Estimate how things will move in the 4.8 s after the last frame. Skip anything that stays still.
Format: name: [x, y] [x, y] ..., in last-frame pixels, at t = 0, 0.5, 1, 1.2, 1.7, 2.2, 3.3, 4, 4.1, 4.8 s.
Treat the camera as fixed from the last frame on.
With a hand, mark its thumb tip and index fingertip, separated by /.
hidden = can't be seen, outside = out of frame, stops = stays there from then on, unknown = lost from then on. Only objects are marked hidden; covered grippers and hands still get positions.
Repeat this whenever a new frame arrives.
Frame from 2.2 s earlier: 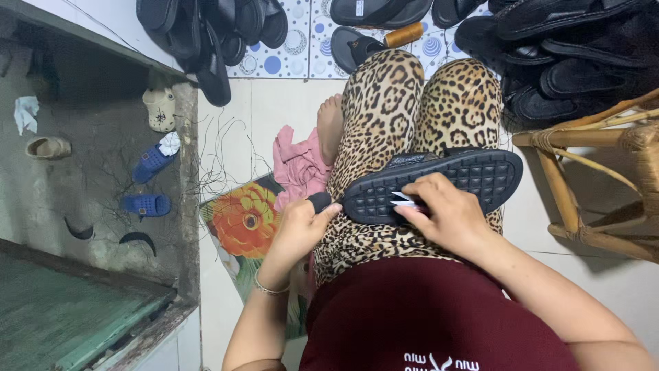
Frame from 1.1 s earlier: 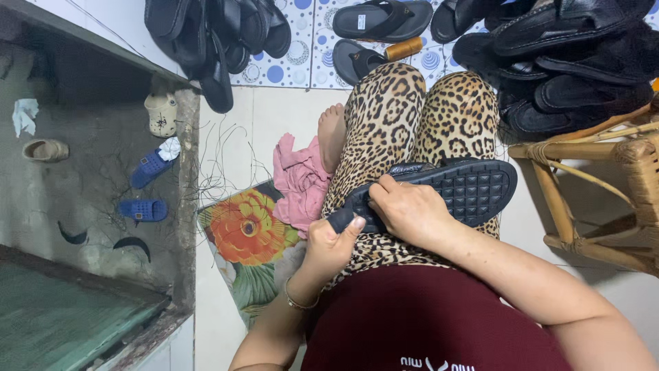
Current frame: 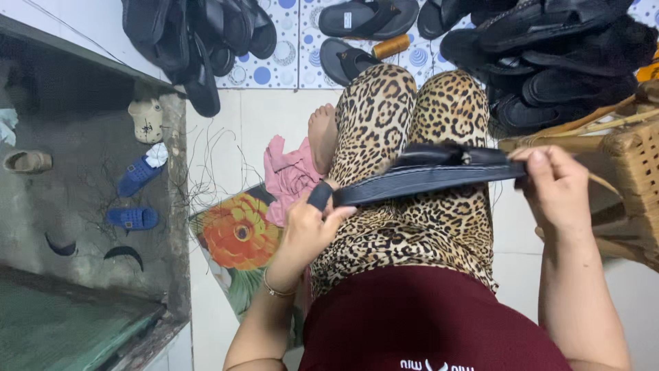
black cross-strap sandal: [430, 175] [417, 151] [417, 153] [416, 156] [434, 168] [437, 167] [414, 143] stops
small red-handled thread snips: [471, 165] [508, 152] [510, 169] [512, 165] [514, 159] [515, 161] [474, 124] [475, 125] [475, 125] [473, 130]
left hand: [351, 209]/[339, 195] [349, 179]/[330, 152] [347, 177]/[335, 155] [347, 186]/[330, 164] [379, 218]/[367, 185] [383, 219]/[374, 188] [376, 218]/[375, 185] [369, 212]/[374, 185] [368, 210]/[372, 185] [366, 203]/[371, 182]
right hand: [531, 154]/[518, 162] [488, 142]/[506, 121] [516, 136]/[506, 126] [528, 130]/[510, 120] [523, 126]/[512, 113] [523, 126]/[512, 110] [484, 85]/[459, 68] [482, 88]/[458, 72] [482, 87]/[459, 72] [482, 90]/[464, 74]

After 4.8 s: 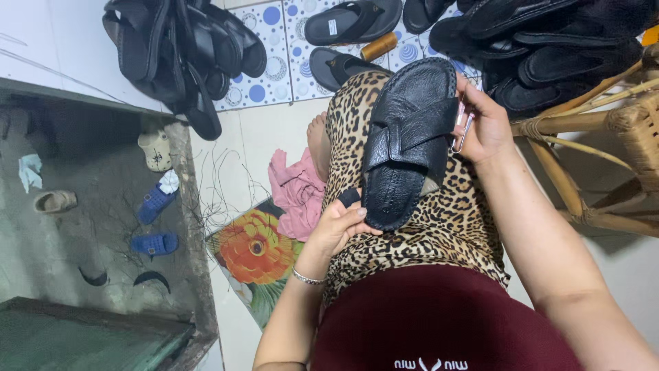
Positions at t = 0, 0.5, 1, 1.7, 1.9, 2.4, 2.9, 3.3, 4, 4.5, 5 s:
black cross-strap sandal: [408, 142] [405, 144] [338, 105] [249, 25] stops
black cross-strap sandal: [530, 12] [530, 12] [530, 12] [530, 12] outside [468, 39] [379, 189] [391, 206] [383, 202] [386, 204] [387, 205]
small red-handled thread snips: [462, 128] [462, 125] [466, 128] [498, 86] [516, 62] [497, 86] [481, 151] [483, 155] [486, 163] [447, 154] [426, 176]
left hand: [365, 212]/[369, 189] [370, 208]/[368, 190] [316, 150]/[321, 149] [320, 120]/[307, 121] [318, 151]/[319, 154] [344, 89]/[341, 81] [381, 210]/[397, 186] [413, 188]/[431, 161] [422, 155]/[406, 151] [430, 158]/[413, 165] [413, 139]/[408, 147]
right hand: [465, 87]/[445, 73] [467, 90]/[448, 74] [471, 94]/[449, 82] [512, 47]/[504, 47] [545, 14]/[544, 22] [504, 43]/[508, 71] [478, 142]/[459, 125] [432, 160]/[436, 117] [476, 142]/[460, 128] [444, 163]/[459, 150] [446, 155]/[456, 152]

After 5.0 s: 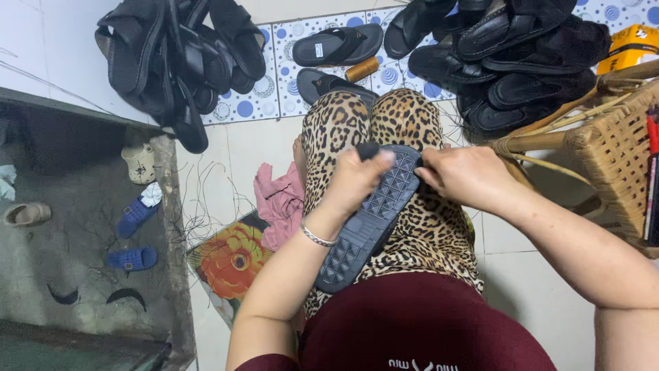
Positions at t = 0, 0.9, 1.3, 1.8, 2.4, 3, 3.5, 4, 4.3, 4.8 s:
black cross-strap sandal: [371, 218] [412, 191] [414, 191] [413, 192] [412, 196] [413, 199] [410, 202] [193, 41] [209, 46] [209, 46]
small red-handled thread snips: [406, 190] [373, 223] [355, 215] [355, 215] [358, 211] [361, 207] [478, 156] [491, 135] [481, 131] [512, 61]
left hand: [393, 156]/[389, 163] [333, 195]/[334, 192] [318, 196]/[324, 200] [317, 192]/[325, 197] [325, 195]/[332, 198] [216, 183]/[224, 184] [345, 218]/[333, 199] [215, 87]/[169, 51] [337, 128]/[323, 97] [378, 154]/[387, 136]
right hand: [424, 171]/[433, 168] [370, 236]/[373, 217] [353, 222]/[359, 213] [353, 224]/[358, 212] [348, 223]/[350, 219] [355, 218]/[359, 207] [457, 154]/[456, 148] [477, 129]/[475, 124] [470, 125]/[466, 122] [498, 53]/[507, 58]

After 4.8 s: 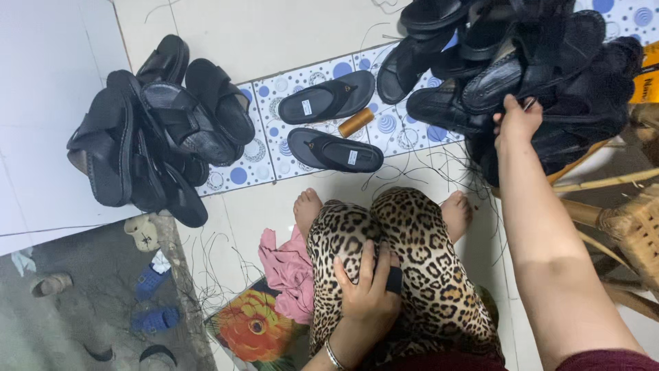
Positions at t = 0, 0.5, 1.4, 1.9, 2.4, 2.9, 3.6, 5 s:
black cross-strap sandal: [533, 62] [481, 108] [363, 242] [368, 258] [400, 336] [396, 339] [394, 340] [393, 320]
small red-handled thread snips: [527, 105] [501, 187] [454, 295] [448, 300] [497, 305] [498, 302] [499, 305] [473, 305]
left hand: [384, 286]/[391, 258] [409, 280]/[401, 258] [378, 332]/[357, 287] [374, 357]/[352, 307] outside/[363, 350] outside/[350, 344] outside/[347, 344] [442, 296]/[431, 284]
right hand: [510, 95]/[521, 102] [498, 157]/[506, 158] [435, 307]/[424, 276] [431, 310]/[421, 287] [469, 301]/[473, 271] [470, 303]/[463, 282] [472, 310]/[464, 288] [465, 313]/[475, 295]

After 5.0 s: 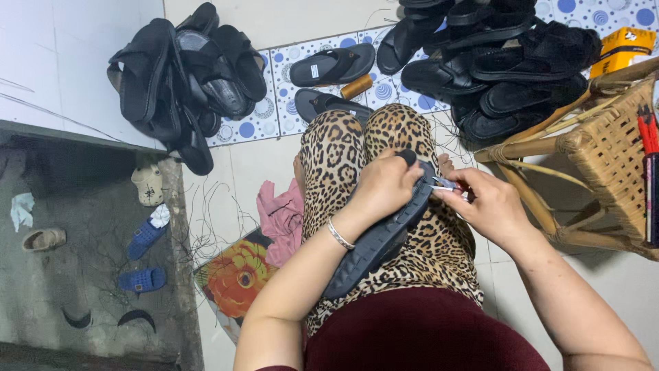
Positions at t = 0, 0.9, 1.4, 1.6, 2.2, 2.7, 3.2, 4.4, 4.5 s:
black cross-strap sandal: [379, 231] [379, 231] [382, 230] [383, 229] [386, 220] [391, 220] [401, 210] [402, 217] [401, 217]
small red-handled thread snips: [448, 185] [434, 186] [408, 209] [398, 218] [368, 245] [342, 248] [352, 241] [374, 215] [401, 196]
left hand: [422, 176]/[413, 176] [422, 180]/[412, 180] [425, 181]/[417, 180] [423, 169]/[421, 167] [327, 261]/[313, 253] [332, 257]/[322, 248] [323, 226]/[321, 224] [122, 268]/[144, 272] [124, 272]/[137, 287]
right hand: [441, 193]/[450, 177] [435, 189]/[442, 187] [439, 189]/[446, 182] [435, 187]/[443, 186] [362, 260]/[360, 240] [342, 260]/[345, 245] [351, 252]/[351, 235] [359, 223]/[360, 214] [383, 204]/[385, 197]

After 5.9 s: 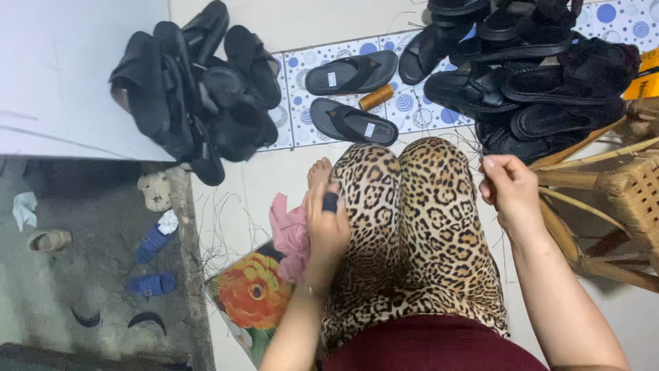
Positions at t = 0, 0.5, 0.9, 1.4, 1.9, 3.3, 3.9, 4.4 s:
black cross-strap sandal: [243, 126] [243, 126] [261, 140] [251, 105] [214, 84] stops
black cross-strap sandal: [472, 91] [472, 91] [460, 94] [449, 102] [488, 100] [405, 275] [393, 271] [392, 273]
small red-handled thread snips: hidden [472, 152] [501, 119] [499, 115] [560, 130] [485, 221] [484, 230] [485, 235]
left hand: [339, 201]/[336, 185] [368, 192]/[336, 162] [259, 158]/[257, 159] [225, 122]/[229, 121] [306, 124]/[304, 115] [399, 262]/[394, 230] [382, 234]/[385, 219] [385, 245]/[385, 222]
right hand: [487, 159]/[486, 165] [466, 140]/[462, 140] [495, 115]/[492, 112] [493, 112]/[491, 109] [546, 119]/[549, 118] [474, 215]/[473, 235] [460, 231]/[456, 228] [458, 240]/[454, 228]

